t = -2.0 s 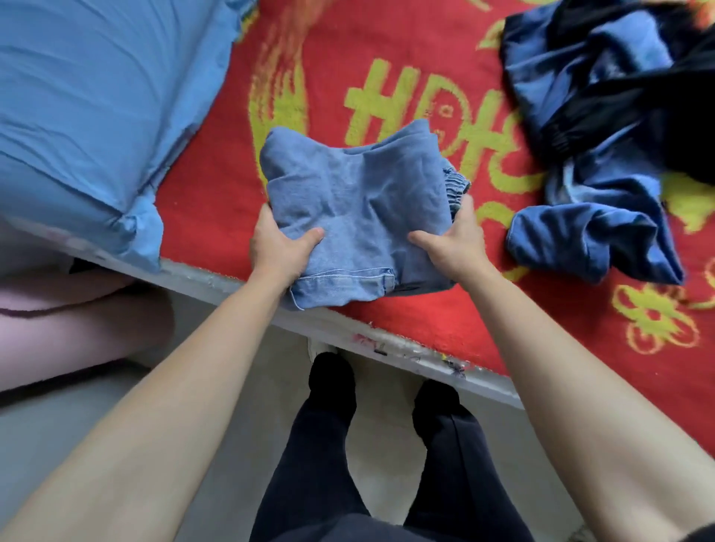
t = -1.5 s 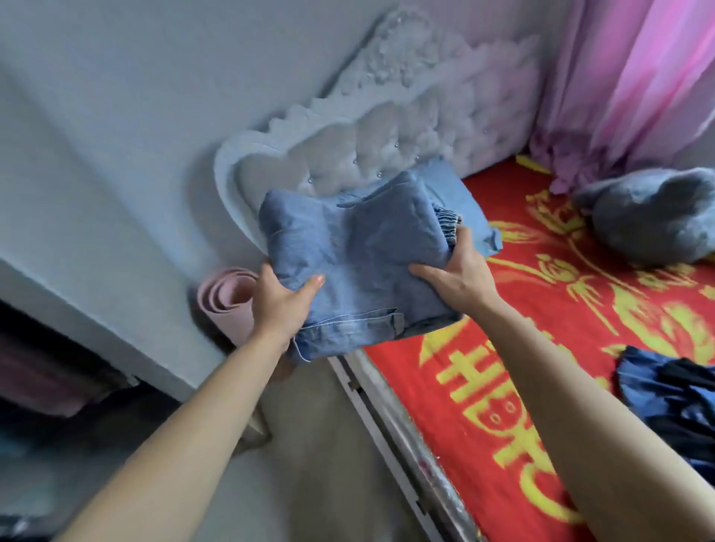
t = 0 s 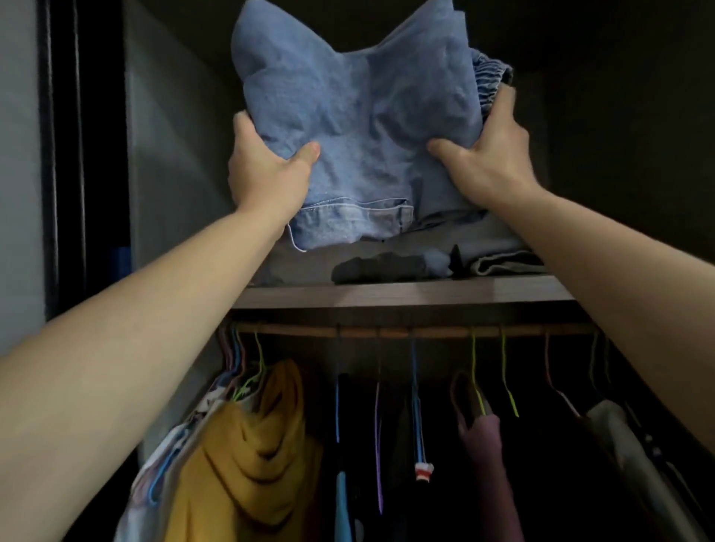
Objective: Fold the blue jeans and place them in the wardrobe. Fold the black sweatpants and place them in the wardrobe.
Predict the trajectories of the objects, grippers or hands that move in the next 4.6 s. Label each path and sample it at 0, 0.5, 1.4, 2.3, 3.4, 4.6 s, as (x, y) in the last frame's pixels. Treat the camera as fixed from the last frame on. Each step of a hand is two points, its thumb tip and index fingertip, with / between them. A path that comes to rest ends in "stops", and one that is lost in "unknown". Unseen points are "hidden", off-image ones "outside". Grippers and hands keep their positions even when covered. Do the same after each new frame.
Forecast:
folded light blue jeans: (366, 134) (279, 191) (268, 260) (284, 268) hidden hidden
left hand: (316, 140)/(273, 123) (277, 175)/(251, 163) (264, 240)/(257, 248) (295, 195)/(292, 164) unknown
right hand: (437, 135)/(479, 86) (344, 169)/(377, 139) (303, 242)/(327, 252) (384, 212)/(397, 182) unknown

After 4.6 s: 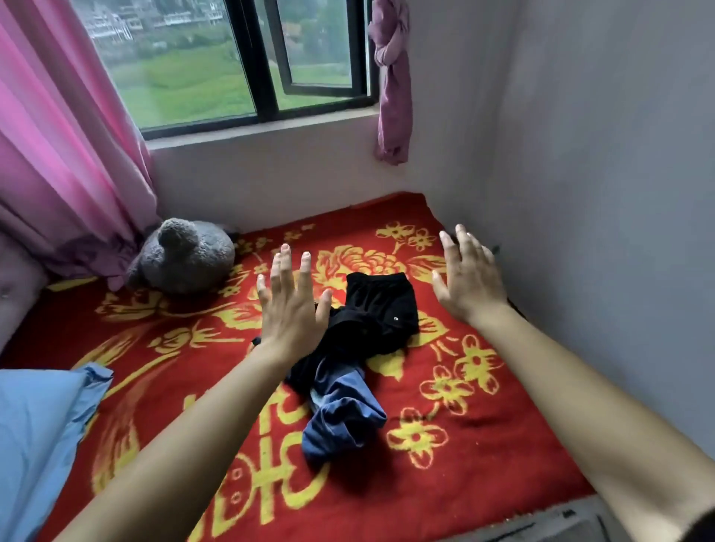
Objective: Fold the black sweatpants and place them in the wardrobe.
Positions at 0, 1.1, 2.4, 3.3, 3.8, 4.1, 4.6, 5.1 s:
black sweatpants: (371, 316) (371, 316) (377, 363) (379, 391) (385, 433) (382, 440) (388, 442) (397, 258)
crumpled darker blue jeans: (338, 405) (306, 406) (307, 385) stops
left hand: (328, 292)/(305, 256) (236, 525)/(240, 507) (357, 393)/(349, 366) (372, 410)/(356, 418) (382, 406)/(381, 386) (372, 394)/(373, 382) (368, 402)/(372, 387) (359, 211)/(346, 202)
right hand: (434, 272)/(447, 233) (320, 492)/(306, 489) (376, 480)/(392, 493) (413, 404)/(405, 391) (435, 400)/(437, 395) (421, 419)/(420, 406) (456, 419)/(448, 408) (484, 214)/(478, 203)

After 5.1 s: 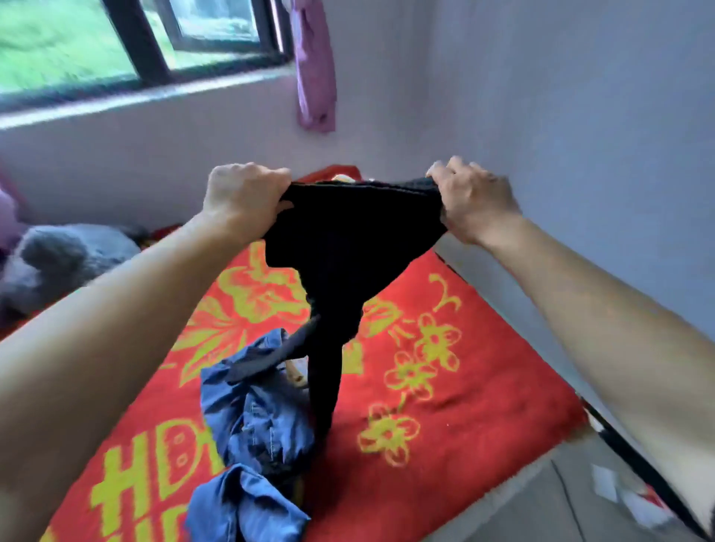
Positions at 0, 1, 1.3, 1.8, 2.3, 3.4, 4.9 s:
black sweatpants: (346, 251) (367, 106) (378, 58) (345, 393) (375, 467) (365, 138) (409, 420)
left hand: (295, 203)/(275, 192) outside outside (267, 263)/(266, 245) (309, 423)/(300, 412) (261, 114)/(267, 99) outside/(388, 537)
right hand: (446, 192)/(437, 179) outside unknown

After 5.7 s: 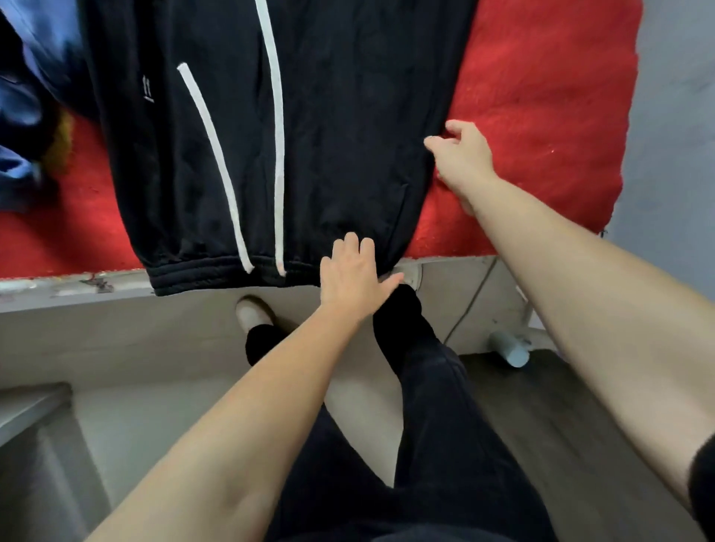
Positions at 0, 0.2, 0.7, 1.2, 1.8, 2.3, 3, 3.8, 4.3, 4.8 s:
black sweatpants: (290, 101) (288, 99) (242, 50) (223, 73) (224, 81) (280, 129) (256, 45) (256, 45) (262, 34) outside
left hand: (395, 272)/(364, 258) (376, 261)/(366, 253) (250, 230)/(237, 237) (124, 236)/(130, 239) (153, 225)/(149, 229) (248, 279)/(247, 284) (201, 88)/(175, 53) outside outside outside
right hand: (425, 139)/(440, 129) (426, 126)/(431, 122) (311, 32)/(314, 18) (109, 81)/(111, 65) (215, 184)/(253, 196) (310, 235)/(325, 232) (319, 62)/(333, 54) outside outside outside

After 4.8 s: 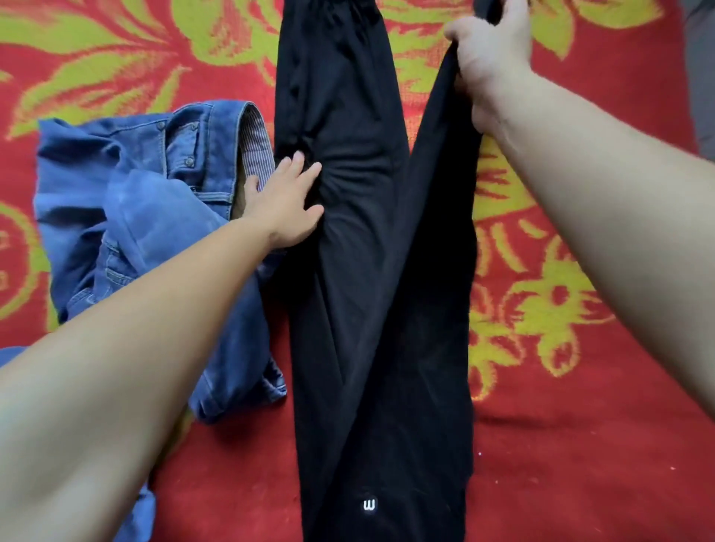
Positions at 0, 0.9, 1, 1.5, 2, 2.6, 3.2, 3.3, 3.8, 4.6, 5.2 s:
black sweatpants: (385, 291) (367, 259) (371, 263) (363, 258) (363, 260) (360, 255) (364, 255) (364, 255) (359, 245) (352, 239) (358, 319)
left hand: (319, 201)/(314, 160) (276, 135)/(255, 99) (276, 133)/(254, 96) (276, 132)/(256, 96) (277, 132)/(257, 96) (276, 131)/(255, 95) (275, 132)/(255, 94) (275, 132)/(255, 94) (276, 131)/(254, 94) (276, 134)/(255, 98) (297, 34)/(313, 65)
right hand: (446, 34)/(467, 9) (338, 22)/outside (321, 30)/(329, 2) (316, 11)/outside (339, 46)/(325, 35) (325, 11)/(323, 4) (315, 62)/(324, 43) (316, 58)/(325, 47) outside outside (358, 70)/(353, 42)

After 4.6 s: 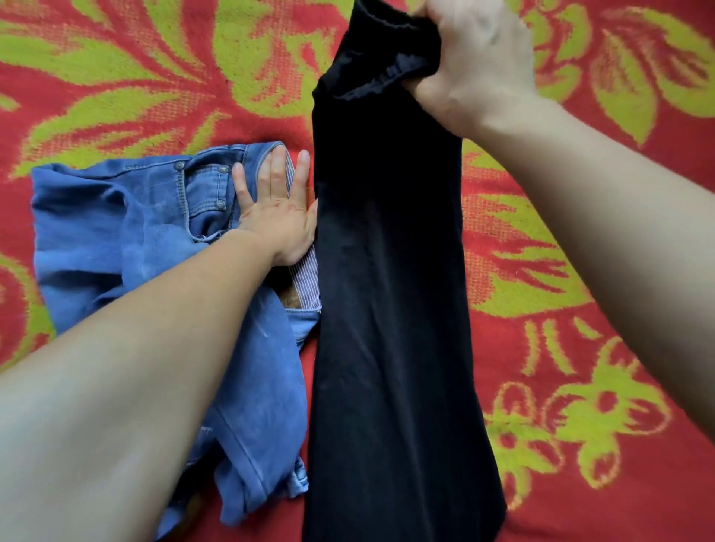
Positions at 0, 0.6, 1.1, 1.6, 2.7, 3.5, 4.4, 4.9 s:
black sweatpants: (391, 324) (399, 450) (401, 447) (401, 455) (404, 447) outside outside outside
left hand: (317, 197)/(298, 153) (386, 149)/(392, 171) (382, 329)/(337, 288) (356, 375)/(360, 326) (340, 264)/(334, 261) outside (337, 481)/(301, 470) (430, 497)/(412, 456)
right hand: (422, 62)/(425, 27) (456, 202)/(453, 167) (466, 337)/(466, 323) (442, 353)/(453, 353) (469, 272)/(475, 231) outside (442, 518)/(457, 455) (513, 509)/(496, 460)

